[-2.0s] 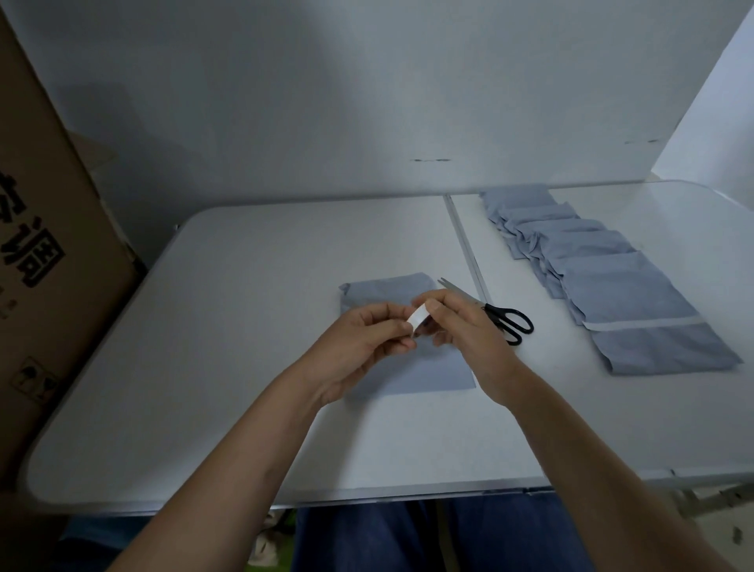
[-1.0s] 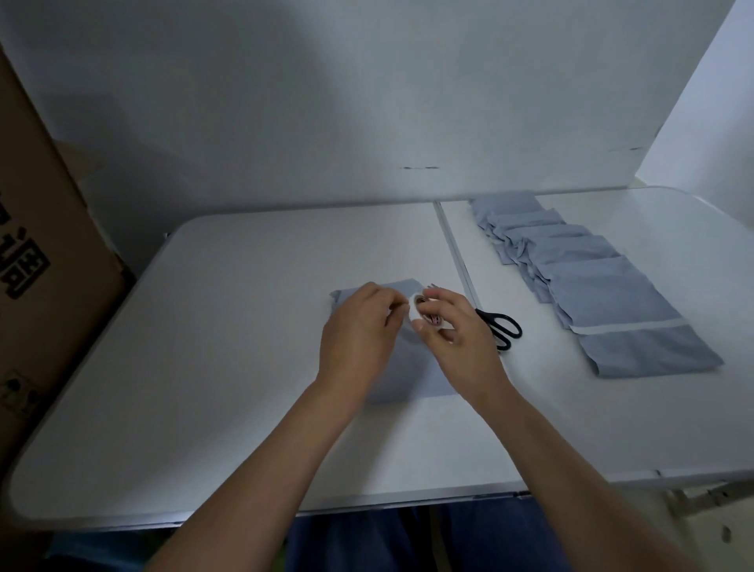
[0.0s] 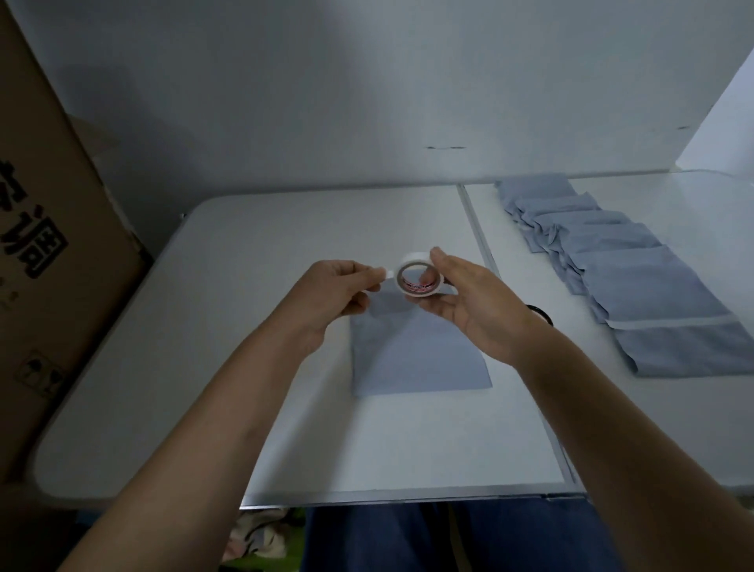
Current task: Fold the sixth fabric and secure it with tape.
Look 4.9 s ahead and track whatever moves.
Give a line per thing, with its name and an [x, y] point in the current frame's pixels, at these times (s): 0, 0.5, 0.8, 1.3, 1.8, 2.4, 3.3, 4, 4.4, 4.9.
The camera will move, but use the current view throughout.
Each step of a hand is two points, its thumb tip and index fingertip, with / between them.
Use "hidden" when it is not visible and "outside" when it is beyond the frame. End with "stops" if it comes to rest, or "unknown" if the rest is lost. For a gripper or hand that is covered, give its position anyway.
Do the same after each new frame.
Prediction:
white tape roll: [418, 276] [391, 292] [400, 314] [399, 320] [399, 322] [398, 327] [397, 328] [396, 326] stops
left hand: [385, 272]/[384, 282] [357, 297]/[358, 306] [347, 313]/[349, 322] [352, 326]/[350, 337] [345, 328]/[345, 338] [346, 333]/[346, 343] [348, 335]/[342, 342] [347, 338]/[356, 333] [370, 387]/[374, 353] [358, 387]/[371, 350]
right hand: [434, 252]/[410, 276] [396, 266]/[393, 288] [395, 294]/[408, 314] [392, 304]/[410, 321] [388, 311]/[409, 322] [385, 316]/[408, 328] [381, 317]/[406, 327] [381, 317]/[404, 327] [380, 314]/[406, 329] [378, 306]/[393, 319]

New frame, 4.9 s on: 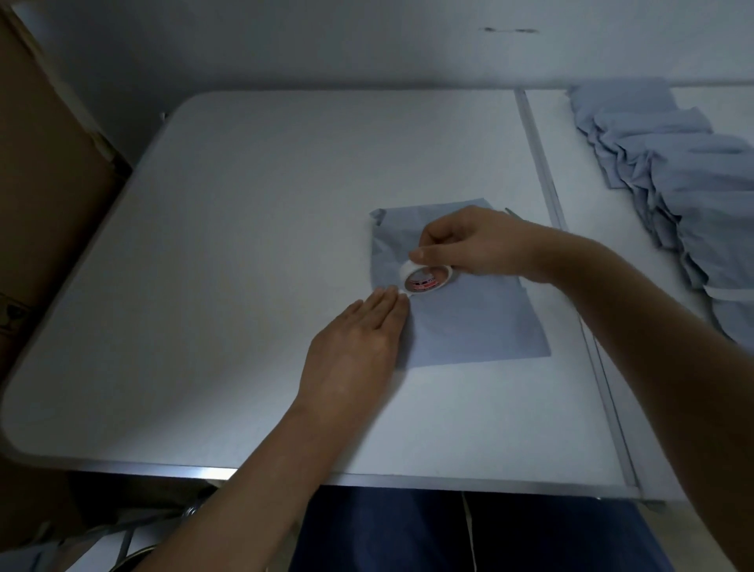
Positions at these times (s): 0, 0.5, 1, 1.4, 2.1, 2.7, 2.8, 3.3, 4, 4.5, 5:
white tape roll: [425, 275] [434, 278] [453, 278] [462, 280] [466, 280] [461, 278] [466, 279] [481, 279] [493, 279] [488, 278] [501, 277]
left hand: [375, 344]/[394, 303] [381, 342]/[395, 304] [381, 343]/[395, 304] [380, 340]/[394, 304] [380, 331]/[395, 305] [402, 318]/[412, 299] [403, 321]/[414, 294] [393, 331]/[409, 294] [393, 333]/[413, 294] [400, 338]/[440, 292] [398, 346]/[439, 293]
right hand: [409, 250]/[426, 269] [415, 258]/[440, 275] [432, 263]/[460, 275] [441, 267]/[465, 275] [443, 257]/[464, 280] [452, 250]/[472, 282] [451, 253]/[478, 281] [463, 258]/[495, 274] [469, 257]/[506, 278] [476, 249]/[490, 280] [486, 253]/[511, 277]

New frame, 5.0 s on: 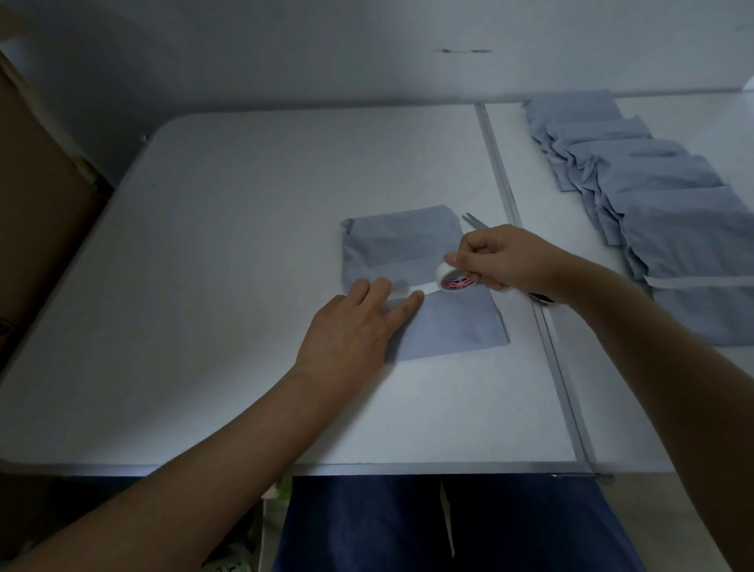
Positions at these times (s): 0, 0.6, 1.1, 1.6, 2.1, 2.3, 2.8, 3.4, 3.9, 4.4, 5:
white tape roll: [458, 276] [477, 276] [480, 273] [473, 273] [490, 274] [498, 273] [493, 274] [512, 274] [514, 273] [504, 277] [509, 281]
left hand: [369, 346]/[405, 294] [379, 323]/[419, 275] [392, 319]/[409, 301] [414, 316]/[431, 288] [412, 321]/[429, 290] [411, 321]/[430, 290] [412, 327]/[441, 289] [427, 314]/[462, 271] [431, 311]/[445, 298] [430, 315]/[454, 291] [432, 322]/[469, 281]
right hand: [443, 255]/[468, 276] [458, 260]/[483, 271] [451, 268]/[474, 274] [467, 251]/[482, 275] [475, 255]/[500, 272] [477, 261]/[504, 271] [478, 251]/[497, 280] [490, 259]/[517, 276] [489, 264]/[508, 276] [485, 258]/[497, 275] [488, 265]/[516, 280]

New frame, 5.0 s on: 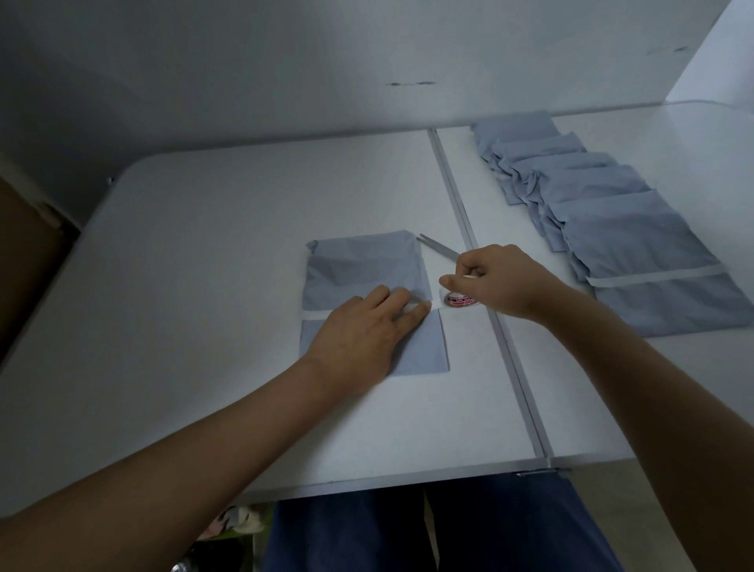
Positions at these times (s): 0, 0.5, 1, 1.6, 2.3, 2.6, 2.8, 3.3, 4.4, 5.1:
black-handled scissors: [477, 269] [477, 269] [478, 269] [494, 271] [479, 342] [494, 369] [485, 362] [470, 359] [503, 345] [485, 269]
left hand: [395, 337]/[427, 295] [399, 334]/[435, 293] [459, 289]/[453, 282] [434, 293]/[440, 281] [415, 341]/[420, 304] stops
right hand: [442, 279]/[467, 290] [446, 274]/[466, 294] [489, 260]/[489, 272] [502, 274]/[521, 267] [468, 354]/[467, 365] [472, 366]/[487, 398] [463, 356]/[478, 388] [452, 361]/[478, 385] [488, 350]/[509, 370] [483, 282]/[498, 271]

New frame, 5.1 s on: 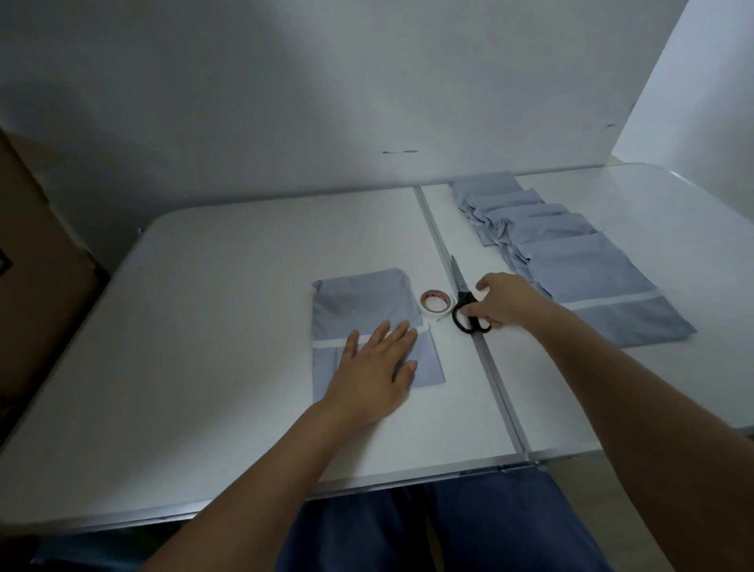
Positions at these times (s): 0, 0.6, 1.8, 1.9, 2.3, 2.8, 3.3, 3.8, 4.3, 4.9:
white tape roll: [435, 304] [436, 281] [432, 271] stops
folded grey-blue fabric: [372, 331] [372, 331] [372, 331] [372, 331] [372, 331] [372, 331] [372, 331] [363, 337] [351, 355] [364, 365]
left hand: [411, 358]/[412, 324] [409, 359]/[411, 326] [386, 367]/[376, 331] [383, 369]/[368, 331] [361, 374]/[339, 333] [339, 381]/[314, 340] [312, 341]/[298, 328] [318, 303]/[316, 316] [317, 322]/[310, 304] [320, 371]/[317, 384]
right hand: [465, 308]/[477, 299] [439, 286]/[439, 282] [394, 366]/[414, 330] [393, 365]/[415, 330] [394, 365]/[415, 328] [395, 365]/[414, 327] [407, 339]/[411, 310] [388, 300]/[394, 305] [376, 299]/[383, 313] [412, 351]/[413, 356]

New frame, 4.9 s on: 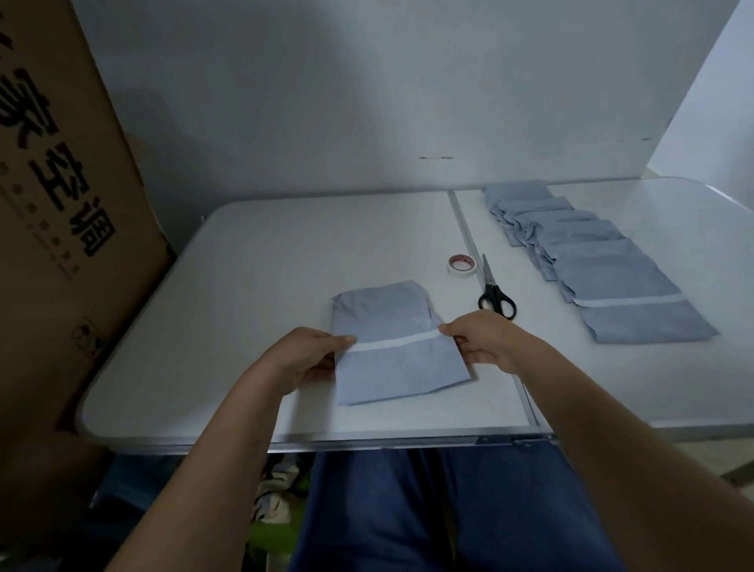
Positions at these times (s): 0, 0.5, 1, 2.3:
folded grey-blue fabric: [394, 341] [437, 297] [637, 249] [650, 324]
left hand: [356, 340]/[351, 353] [380, 269]/[382, 273] [594, 209]/[588, 214] [611, 322]/[608, 293]
right hand: [439, 330]/[439, 336] [495, 264]/[499, 267] [702, 225]/[699, 225] [619, 313]/[636, 286]

